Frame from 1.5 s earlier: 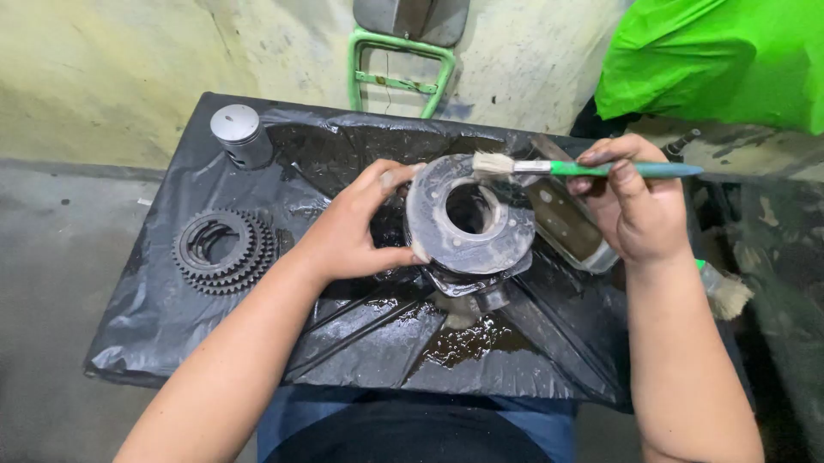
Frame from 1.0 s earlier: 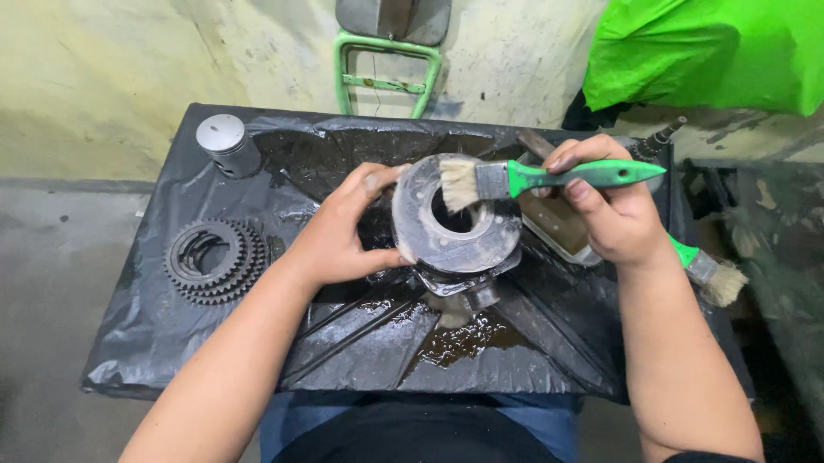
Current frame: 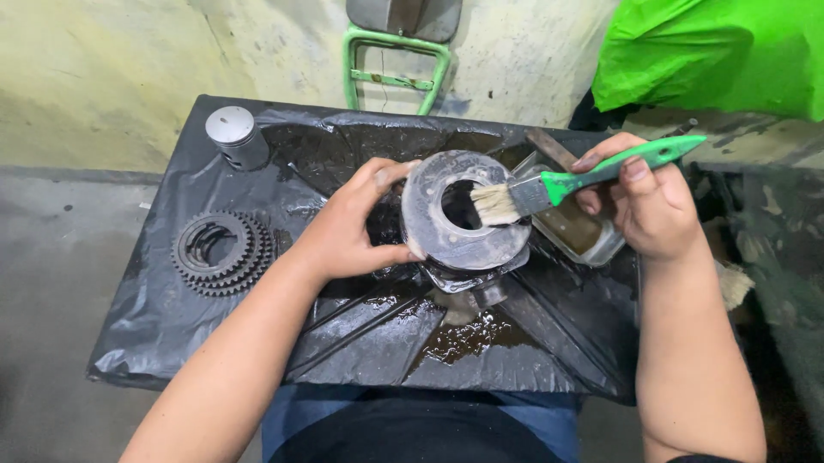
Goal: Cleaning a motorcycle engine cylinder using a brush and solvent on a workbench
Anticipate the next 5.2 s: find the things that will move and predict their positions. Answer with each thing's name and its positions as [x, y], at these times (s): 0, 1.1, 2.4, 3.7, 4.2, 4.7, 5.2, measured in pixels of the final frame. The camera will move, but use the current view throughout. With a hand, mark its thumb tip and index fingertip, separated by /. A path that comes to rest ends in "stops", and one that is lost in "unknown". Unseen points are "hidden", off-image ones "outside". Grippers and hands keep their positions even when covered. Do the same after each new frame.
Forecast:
green-handled paintbrush: [573, 181] [607, 178] [580, 170] [548, 168] [554, 187] [603, 211] [602, 209]
right hand: [632, 164]/[593, 161] [643, 147]/[619, 180] [616, 156]/[611, 148] [565, 176]/[565, 173] [579, 187]/[567, 191] [647, 175]/[624, 201] [641, 171]/[621, 196]

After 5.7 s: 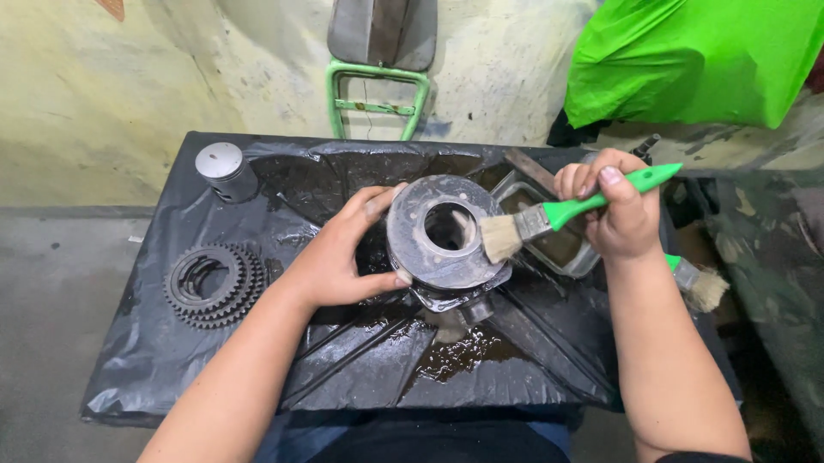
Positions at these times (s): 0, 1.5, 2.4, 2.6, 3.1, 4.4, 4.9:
green-handled paintbrush: [572, 208] [570, 203] [535, 190] [560, 203] [547, 188] [545, 194] [535, 192]
right hand: [599, 170]/[583, 195] [598, 175]/[588, 196] [550, 183]/[547, 194] [595, 178]/[576, 197] [570, 176]/[564, 192] [569, 190]/[557, 194] [554, 196]/[544, 197]

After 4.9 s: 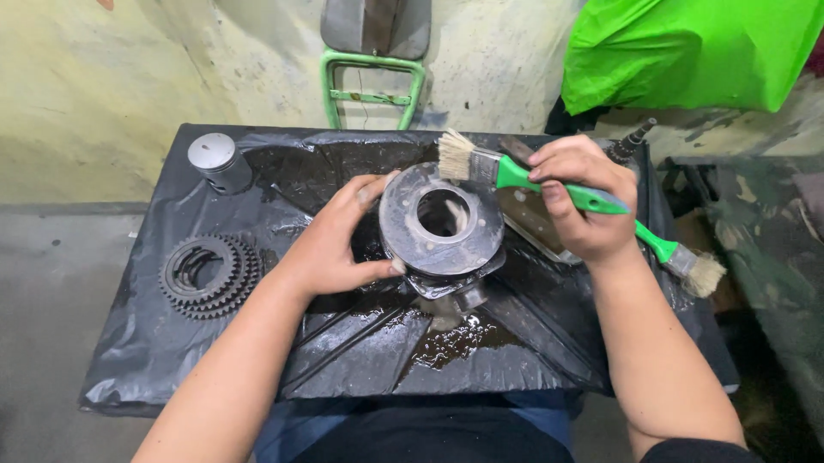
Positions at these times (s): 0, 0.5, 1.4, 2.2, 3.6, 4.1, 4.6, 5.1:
green-handled paintbrush: [527, 176] [526, 177] [525, 172] [516, 176] [525, 166] [491, 191] [484, 194] [483, 196]
right hand: [546, 180]/[536, 182] [550, 173]/[536, 179] [545, 165]/[538, 173] [538, 167]/[530, 176] [550, 163]/[534, 164] [511, 197]/[504, 185] [497, 204]/[494, 190] [496, 202]/[493, 194]

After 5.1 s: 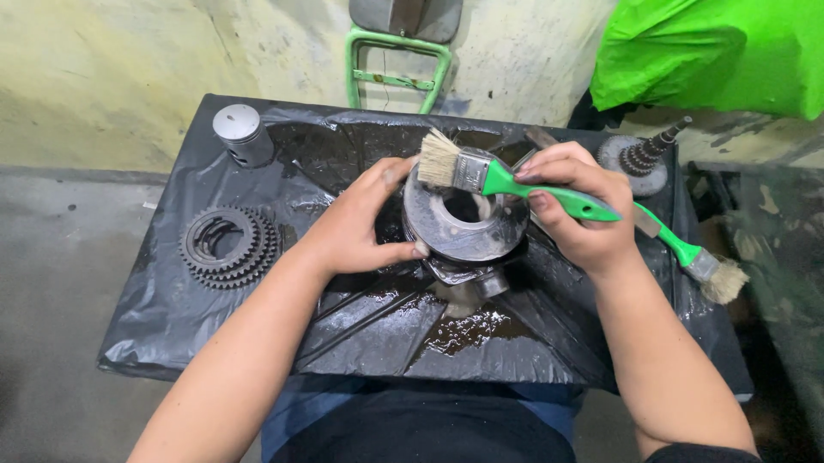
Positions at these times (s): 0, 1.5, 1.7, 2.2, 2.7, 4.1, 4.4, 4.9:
left hand: [429, 255]/[422, 160] [426, 258]/[423, 155] [420, 254]/[427, 168] [416, 248]/[422, 167] [412, 251]/[428, 178] [414, 247]/[429, 178] [414, 245]/[430, 179] [408, 231]/[425, 176]
right hand: [527, 191]/[524, 182] [542, 191]/[532, 187] [546, 189]/[533, 185] [543, 188]/[532, 185] [543, 186]/[530, 182] [533, 194]/[522, 185] stops

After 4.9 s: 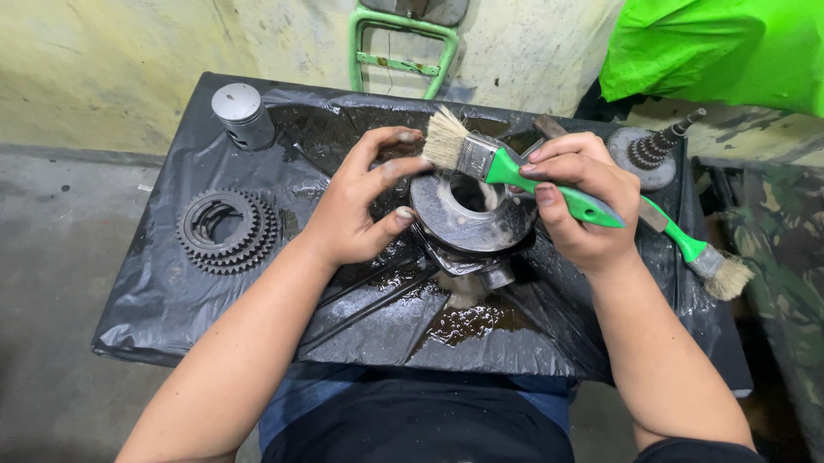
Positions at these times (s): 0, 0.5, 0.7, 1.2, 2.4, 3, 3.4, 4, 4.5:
green-handled paintbrush: [519, 175] [512, 176] [512, 176] [508, 176] [511, 174] [510, 175] [511, 178] [504, 189] [521, 174]
left hand: [414, 218]/[432, 161] [417, 223]/[433, 171] [416, 217]/[432, 167] [412, 213]/[429, 168] [409, 207]/[437, 170] [417, 207]/[432, 170] [414, 213]/[434, 168] [396, 198]/[426, 177] [398, 198]/[425, 174]
right hand: [540, 183]/[528, 174] [532, 189]/[519, 182] [532, 189]/[518, 182] [526, 189]/[513, 183] [528, 185]/[516, 184] [529, 188]/[516, 184] [531, 188]/[521, 183] [517, 203]/[506, 196] [546, 186]/[527, 180]

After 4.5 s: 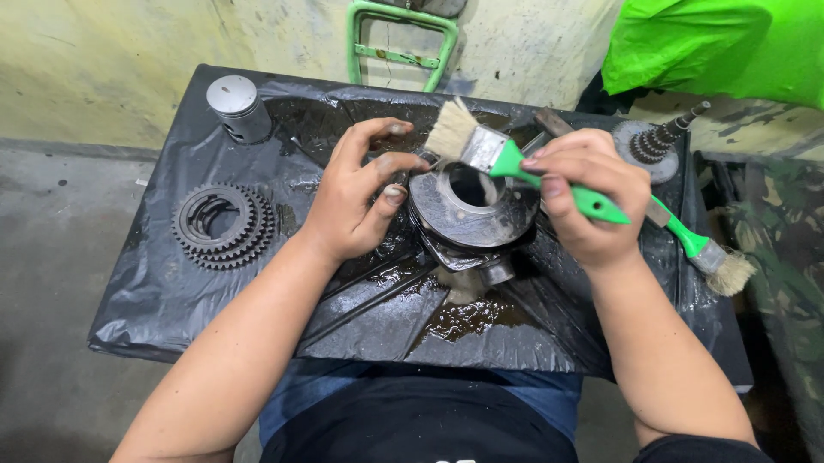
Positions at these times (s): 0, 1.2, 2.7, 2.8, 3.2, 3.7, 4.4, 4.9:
green-handled paintbrush: [521, 167] [522, 169] [514, 170] [515, 171] [515, 170] [511, 172] [511, 168] [505, 172]
left hand: [396, 191]/[424, 167] [398, 194]/[428, 159] [402, 196]/[431, 160] [405, 198]/[430, 162] [409, 204]/[435, 164] [405, 197]/[428, 162] [394, 199]/[425, 174] [391, 198]/[419, 169]
right hand: [547, 180]/[528, 173] [547, 176]/[531, 176] [537, 183]/[521, 179] [538, 183]/[522, 178] [538, 184]/[522, 180] [532, 185]/[517, 180] [531, 180]/[517, 176] [522, 183]/[512, 177]

